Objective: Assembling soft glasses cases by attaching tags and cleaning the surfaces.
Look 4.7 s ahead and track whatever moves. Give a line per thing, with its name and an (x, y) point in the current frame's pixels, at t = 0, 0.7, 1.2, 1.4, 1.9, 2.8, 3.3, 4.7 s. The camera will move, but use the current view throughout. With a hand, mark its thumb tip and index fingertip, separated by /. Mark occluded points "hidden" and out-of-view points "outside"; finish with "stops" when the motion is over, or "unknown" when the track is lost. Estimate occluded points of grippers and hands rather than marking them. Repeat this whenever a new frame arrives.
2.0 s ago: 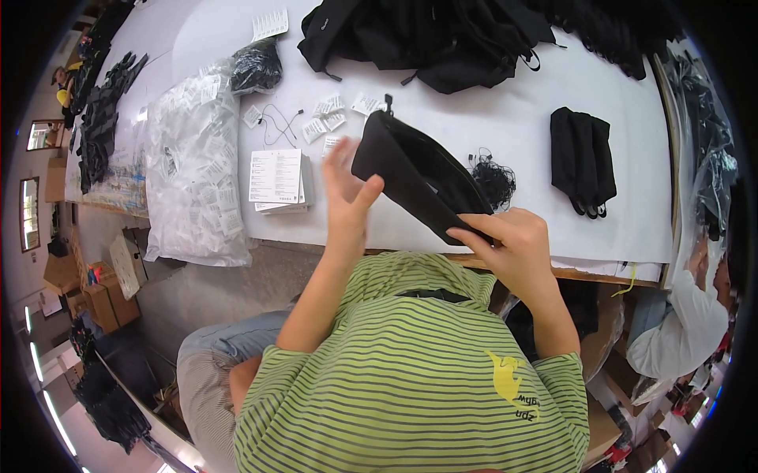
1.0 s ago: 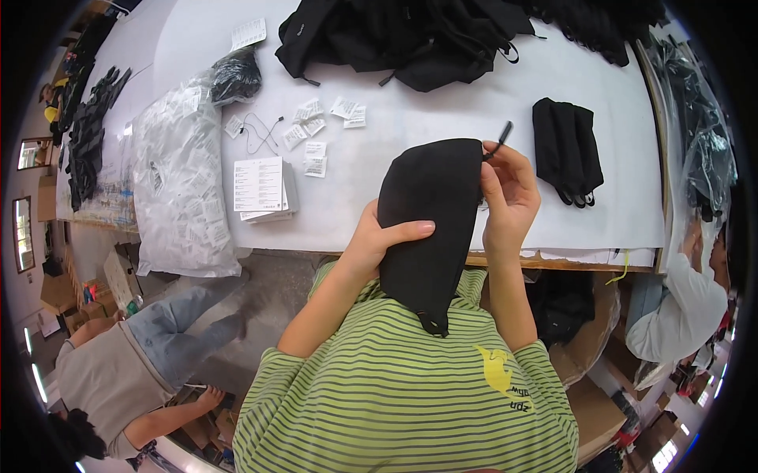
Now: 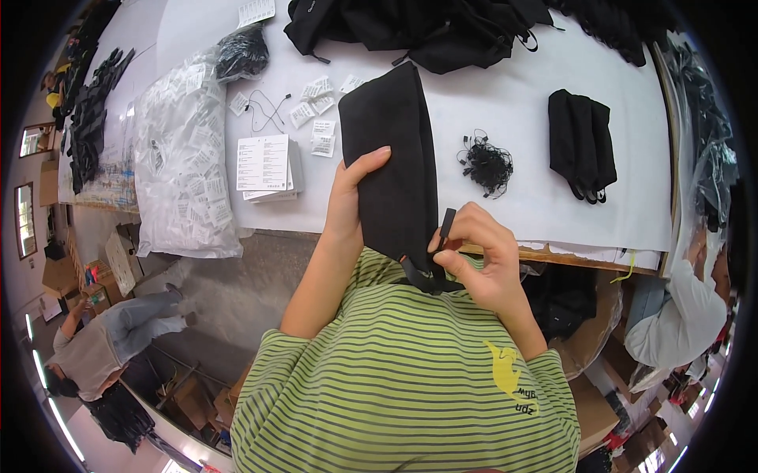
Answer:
black zippered glasses case: (390, 169) (418, 205) (418, 221) (418, 213) (427, 211) (613, 149) stops
black and white hang tags: hidden hidden hidden hidden hidden (256, 162) (294, 184) (416, 211)
black tag string: hidden hidden hidden hidden hidden hidden (496, 196) (443, 191)
left hand: (380, 152)/(393, 142) (373, 180)/(357, 123) (378, 198)/(382, 196) (372, 185)/(375, 184) (385, 198)/(381, 185) (253, 168)/(224, 163) (288, 185)/(281, 167) (417, 211)/(430, 192)
right hand: (433, 260)/(442, 245) (461, 222)/(481, 176) (478, 215)/(484, 205) (475, 218)/(485, 199) (477, 209)/(483, 190) (614, 186)/(625, 167) (499, 204)/(502, 199) (446, 200)/(457, 183)

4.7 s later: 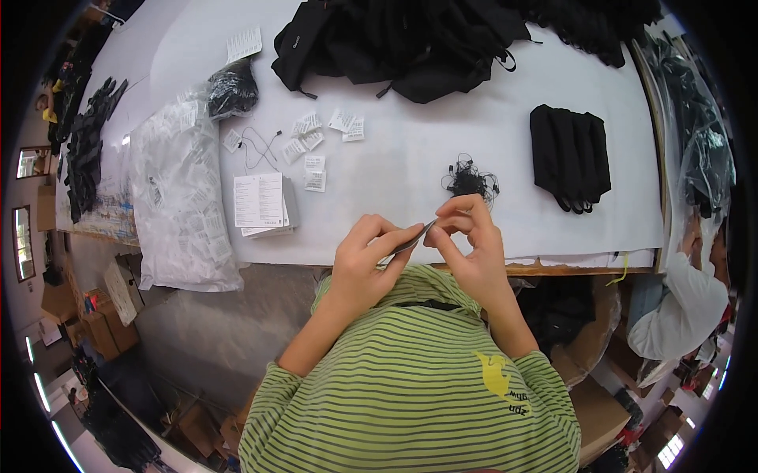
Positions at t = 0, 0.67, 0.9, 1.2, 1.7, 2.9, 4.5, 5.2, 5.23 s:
black zippered glasses case: hidden hidden hidden hidden hidden (338, 142) (361, 186) stops
black and white hang tags: (406, 242) (399, 256) (412, 271) (423, 252) (464, 173) (440, 211) (416, 215) (415, 227) (417, 228)
black tag string: (431, 222) (424, 237) (425, 234) (426, 230) (505, 168) hidden (434, 212) (390, 236) (391, 239)
left hand: (408, 242)/(419, 224) (403, 243)/(407, 243) (421, 239)/(424, 243) (419, 227)/(419, 227) (345, 37)/(335, 7) (402, 117)/(395, 106) (406, 240)/(405, 237) (366, 228)/(372, 232) (370, 231)/(375, 234)
right hand: (434, 231)/(443, 214) (431, 241)/(433, 234) (433, 244)/(434, 238) (435, 225)/(435, 222) (483, 184)/(484, 183) (454, 214)/(455, 215) (446, 222)/(453, 210) (413, 243)/(412, 235) (414, 244)/(414, 237)

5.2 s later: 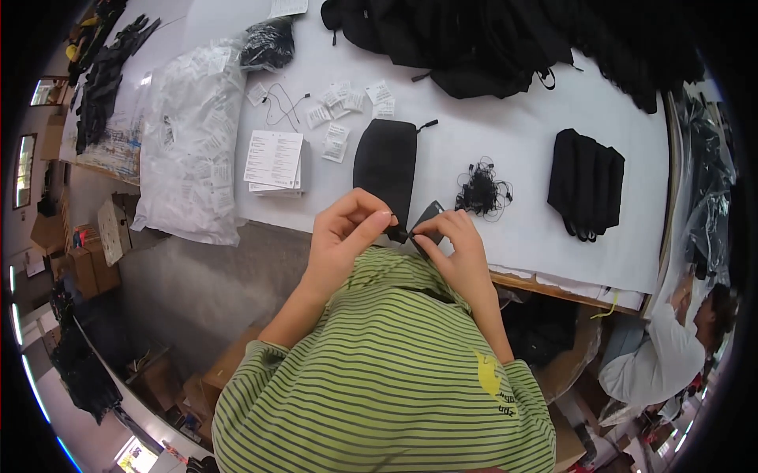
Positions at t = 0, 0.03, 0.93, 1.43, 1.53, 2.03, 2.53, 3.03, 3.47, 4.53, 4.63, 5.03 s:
black zippered glasses case: (385, 168) (385, 168) (385, 168) (385, 168) (385, 168) (385, 168) (406, 186) (408, 193) (427, 218) (437, 279) (440, 280) (448, 284)
black and white hang tags: (428, 225) (429, 225) (432, 258) (434, 255) (435, 257) (439, 260) (479, 232) (475, 245) (499, 241) (551, 232) (540, 224) (485, 233)
black tag string: (404, 228) (404, 231) (424, 239) (427, 235) (428, 239) hidden hidden hidden hidden (514, 264) (510, 260) hidden
left hand: (386, 215)/(390, 220) (389, 218)/(392, 223) (419, 247)/(414, 247) (421, 247)/(416, 242) (423, 247)/(416, 241) (428, 216)/(439, 210) (385, 190)/(388, 185) (386, 196)/(395, 186) (395, 223)/(393, 208) (402, 282)/(397, 268) (407, 285)/(403, 270) (413, 277)/(414, 262)
right hand: (423, 239)/(423, 232) (423, 241)/(424, 234) (432, 239)/(432, 238) (433, 238)/(433, 238) (434, 240)/(435, 242) (455, 249)/(455, 254) (492, 265)/(493, 265) (489, 257)/(487, 249) (458, 252)/(474, 218) (555, 225)/(541, 224) (548, 219)/(531, 220) (496, 226)/(500, 242)

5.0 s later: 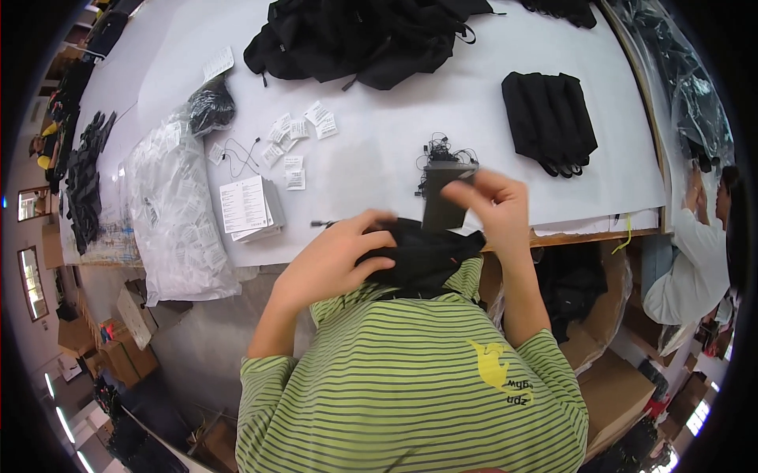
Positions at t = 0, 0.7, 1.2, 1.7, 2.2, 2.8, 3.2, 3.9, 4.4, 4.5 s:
black zippered glasses case: (415, 258) (387, 241) (387, 216) (358, 176) (399, 229) (358, 196) (348, 187) (349, 185) (362, 178) (374, 188)
left hand: (390, 264)/(387, 250) (300, 178)/(295, 167) (393, 220)/(383, 193) (370, 186)/(366, 162) (415, 230)/(417, 204) (363, 186)/(374, 176) (345, 174)/(358, 168) (350, 174)/(359, 166) (342, 173)/(356, 164) (346, 185)/(361, 174)
right hand: (454, 185)/(466, 200) (423, 270)/(435, 253) (419, 239)/(428, 227) (443, 200)/(438, 200) (448, 170)/(456, 163) (404, 242)/(412, 235) (401, 255)/(411, 249) (404, 235)/(410, 231) (403, 240)/(370, 207) (421, 223)/(386, 191)

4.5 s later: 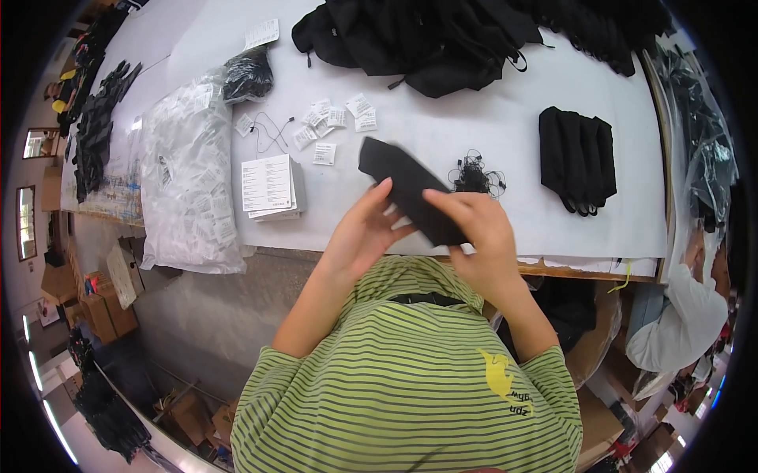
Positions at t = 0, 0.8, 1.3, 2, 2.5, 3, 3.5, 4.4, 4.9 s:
black zippered glasses case: (415, 193) (600, 150) (616, 167) stops
black and white hang tags: hidden (272, 183) (263, 186) (288, 185) (315, 184) (361, 195) (425, 215) (424, 239) (463, 209)
black tag string: hidden hidden hidden hidden (519, 221) (502, 194) (457, 206) (441, 218) (482, 227)
left hand: (383, 184)/(396, 175) (278, 169)/(267, 149) (262, 187)/(233, 180) (281, 185)/(273, 170) (305, 183)/(298, 167) (361, 193)/(345, 167) (441, 220)/(434, 205) (435, 217)/(431, 216) (398, 72)/(396, 65)
right hand: (449, 235)/(427, 199) (608, 204)/(622, 192) (612, 203)/(627, 186) (508, 216)/(513, 215) (537, 241)/(542, 237) (508, 202)/(514, 200) (456, 214)/(460, 209) (444, 223)/(447, 220) (478, 217)/(477, 217)

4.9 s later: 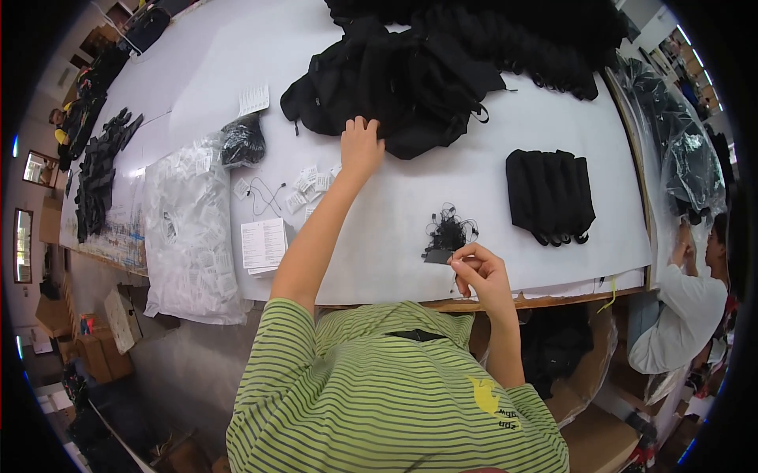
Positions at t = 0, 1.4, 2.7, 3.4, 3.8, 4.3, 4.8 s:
black zippered glasses case: hidden (397, 213) (397, 239) (394, 262) (387, 264) (360, 256) (386, 287)
black and white hang tags: (439, 257) (427, 259) (444, 323) (427, 317) (417, 304) (456, 305) (508, 215)
black tag string: (457, 271) (424, 248) hidden hidden hidden (419, 275) (472, 262)
left hand: (378, 136)/(376, 129) (407, 262)/(406, 257) (434, 314)/(431, 306) (397, 286)/(400, 273) (376, 281)/(375, 272) (347, 267)/(339, 257) (372, 297)/(366, 285)
right hand: (453, 262)/(453, 263) (441, 261)/(443, 253) (402, 272)/(406, 232) (428, 272)/(411, 250) (451, 270)/(449, 250) (449, 300)/(450, 277) (513, 226)/(501, 220)

